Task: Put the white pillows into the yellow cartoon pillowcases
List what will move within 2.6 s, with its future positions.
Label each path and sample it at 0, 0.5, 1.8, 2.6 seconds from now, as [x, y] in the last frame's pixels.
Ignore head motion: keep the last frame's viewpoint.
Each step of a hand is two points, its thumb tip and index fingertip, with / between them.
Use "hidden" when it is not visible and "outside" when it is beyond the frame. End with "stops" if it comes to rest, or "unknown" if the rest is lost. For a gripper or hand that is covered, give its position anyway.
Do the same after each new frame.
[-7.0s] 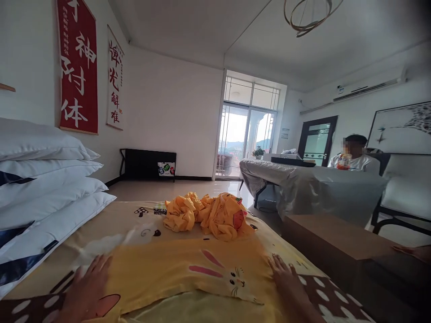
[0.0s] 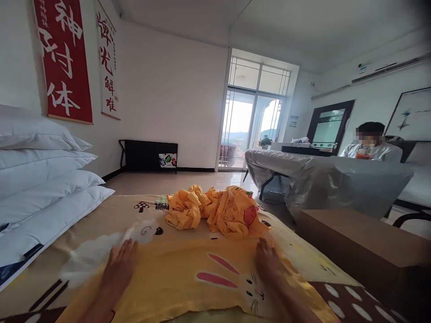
left hand: [131, 261]/[140, 244] [170, 259]/[171, 246] [89, 298]/[105, 286] [129, 264]/[130, 252]

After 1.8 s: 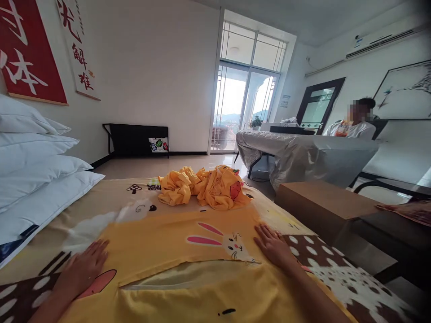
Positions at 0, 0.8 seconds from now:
left hand: [93, 265]/[107, 256] [126, 237]/[127, 228]
right hand: [257, 238]/[255, 226] [242, 222]/[242, 215]

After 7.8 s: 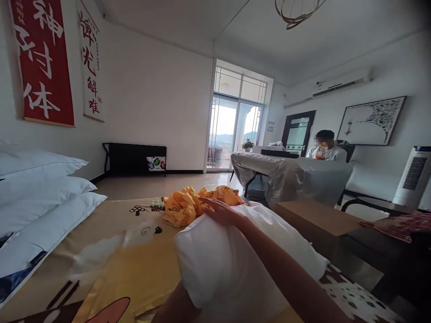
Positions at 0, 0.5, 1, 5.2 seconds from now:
white pillow with navy stripes: [246, 260] [246, 259] [280, 271] [275, 262]
right hand: [202, 209]/[200, 207] [204, 281]/[200, 253] [212, 289]/[197, 279] [194, 256]/[197, 252]

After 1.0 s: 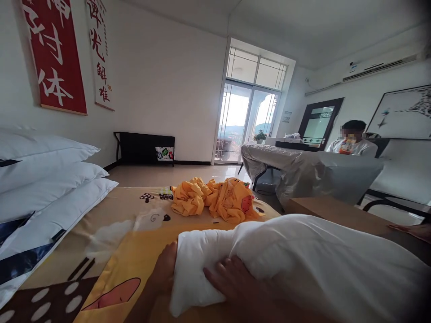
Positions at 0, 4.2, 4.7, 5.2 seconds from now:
yellow cartoon rabbit pillowcase: [138, 271] hidden [147, 287] [153, 292]
white pillow with navy stripes: [296, 271] [288, 259] [294, 266] [301, 275]
right hand: [221, 280]/[206, 269] [202, 245]/[204, 241] unknown

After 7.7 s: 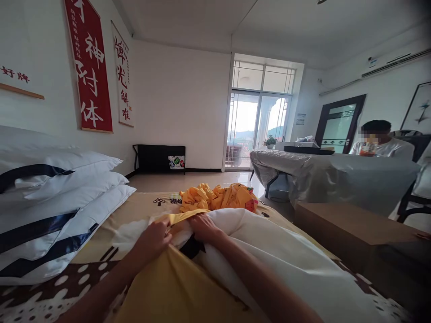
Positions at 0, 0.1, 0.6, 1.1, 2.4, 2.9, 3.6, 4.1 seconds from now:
yellow cartoon rabbit pillowcase: [168, 278] [168, 277] [164, 294] [169, 278] [170, 260] [170, 253] [170, 245] [162, 265]
white pillow with navy stripes: [266, 265] [269, 269] [269, 274] [258, 268] [248, 266] [251, 258] [254, 258] [255, 272]
left hand: [166, 234]/[170, 230] [166, 230]/[169, 227] [172, 245]/[173, 246] [182, 248]/[181, 253] [183, 236]/[179, 244] unknown
right hand: [195, 234]/[186, 223] [193, 240]/[183, 223] [196, 297]/[191, 293] [203, 249]/[195, 240] [215, 241]/[212, 232] [205, 243]/[200, 230] [193, 248]/[190, 230] outside/[211, 292]

